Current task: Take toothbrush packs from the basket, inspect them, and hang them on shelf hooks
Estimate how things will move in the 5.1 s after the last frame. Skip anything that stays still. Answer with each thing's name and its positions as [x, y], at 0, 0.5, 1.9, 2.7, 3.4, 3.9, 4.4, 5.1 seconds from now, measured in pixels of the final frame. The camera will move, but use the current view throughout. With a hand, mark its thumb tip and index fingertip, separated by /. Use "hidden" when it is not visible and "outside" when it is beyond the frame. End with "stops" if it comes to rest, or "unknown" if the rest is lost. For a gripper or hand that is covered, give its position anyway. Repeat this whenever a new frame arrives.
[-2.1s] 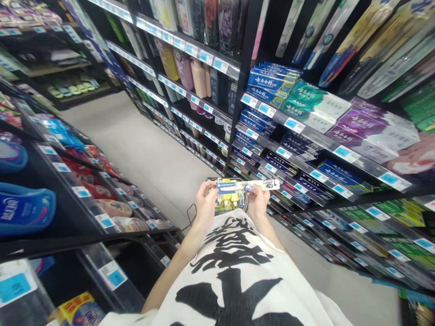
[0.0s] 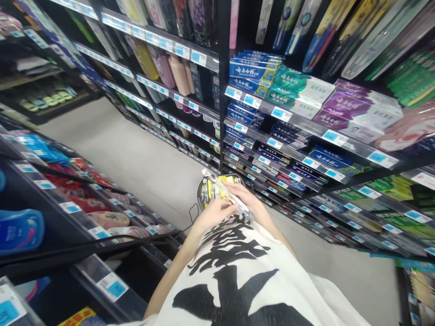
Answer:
green and white toothbrush pack: [226, 191] [226, 193] [264, 107] outside [278, 5] [272, 2] outside [281, 1]
left hand: [238, 206]/[238, 212] [237, 207]/[237, 213] [225, 189]/[229, 189] [218, 189]/[225, 190] [211, 187]/[218, 187] [206, 194]/[218, 195] [205, 197]/[220, 195] [203, 197]/[220, 197]
right hand: [227, 188]/[219, 183] [227, 191]/[220, 183] [263, 117]/[264, 108] [274, 8]/outside outside outside outside [276, 7]/outside

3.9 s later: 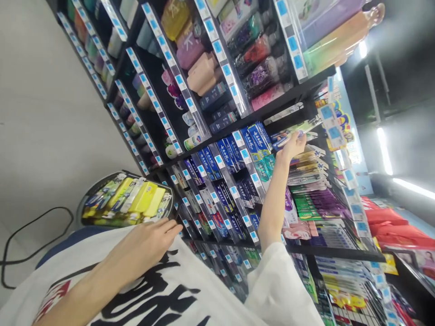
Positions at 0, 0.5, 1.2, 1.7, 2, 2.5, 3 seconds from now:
left hand: [165, 235]/[172, 236] [157, 238]/[171, 234] [157, 237]/[171, 239] [155, 236]/[171, 237] [150, 236]/[167, 234] [153, 232]/[162, 232] [154, 223]/[158, 226]
right hand: [297, 132]/[305, 132] [302, 129]/[307, 126] [297, 138]/[309, 135] [298, 135]/[303, 132] [294, 133]/[299, 133] [290, 132]/[294, 134] [268, 143]/[265, 140]

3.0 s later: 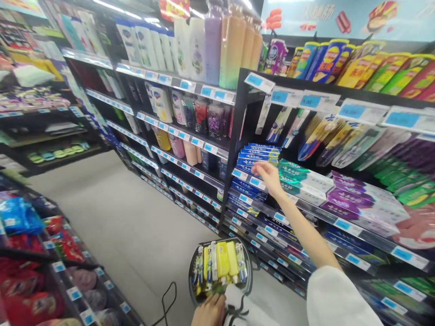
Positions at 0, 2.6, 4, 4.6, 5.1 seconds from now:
left hand: [218, 308]/[225, 307] outside outside/[220, 311] outside/[212, 313] outside/[223, 307]

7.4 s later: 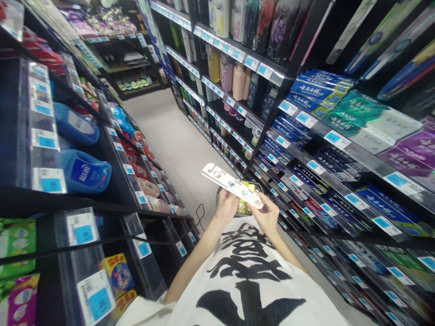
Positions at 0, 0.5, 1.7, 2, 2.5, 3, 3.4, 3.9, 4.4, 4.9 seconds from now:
green and white toothbrush pack: [232, 186] [232, 185] [241, 179] [239, 179] [245, 179] [244, 181] [243, 183] [245, 185] [245, 186] [334, 131]
left hand: [239, 189]/[239, 185] [239, 189]/[239, 185] [244, 189]/[240, 184] [242, 189]/[239, 185] [246, 191]/[243, 182] [245, 191]/[248, 184] [244, 191]/[247, 186] [246, 194]/[249, 188] [246, 194]/[245, 186] [251, 199]/[254, 195]
right hand: [248, 205]/[254, 193] [248, 205]/[253, 193] [249, 201]/[247, 196] [248, 200]/[244, 194] [248, 198]/[242, 205] [247, 201]/[244, 214] [246, 203]/[244, 215] [245, 201]/[242, 207] [246, 201]/[244, 200] [331, 146]/[324, 150]

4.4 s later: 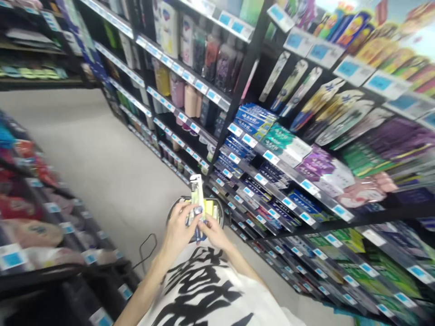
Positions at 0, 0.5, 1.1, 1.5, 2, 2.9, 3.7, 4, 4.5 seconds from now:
green and white toothbrush pack: [198, 206] [267, 151] [291, 88] [288, 86] [285, 87] [280, 88] [299, 79] [294, 90] [291, 89]
left hand: [199, 214]/[198, 206] [205, 218]/[209, 213] [203, 218]/[207, 217] [196, 214]/[200, 211] [188, 209]/[191, 207] [189, 211]/[194, 212] stops
right hand: [199, 222]/[197, 221] [266, 163]/[263, 166] [290, 95]/[284, 104] [288, 87]/[282, 97] unknown

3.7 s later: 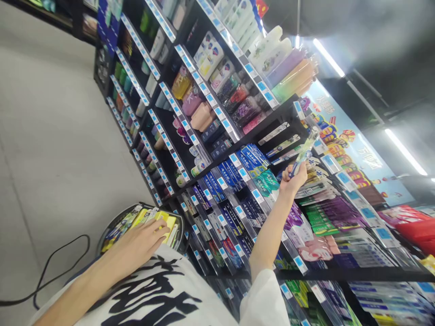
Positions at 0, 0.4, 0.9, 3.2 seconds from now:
green and white toothbrush pack: [302, 154] [295, 157] [291, 154] [279, 147]
left hand: [164, 235]/[168, 237] [164, 236]/[168, 239] [163, 236]/[168, 239] [150, 227]/[156, 229]
right hand: [304, 160]/[297, 167] [298, 160]/[294, 166] [294, 156]/[289, 161] [269, 150]/[269, 151]

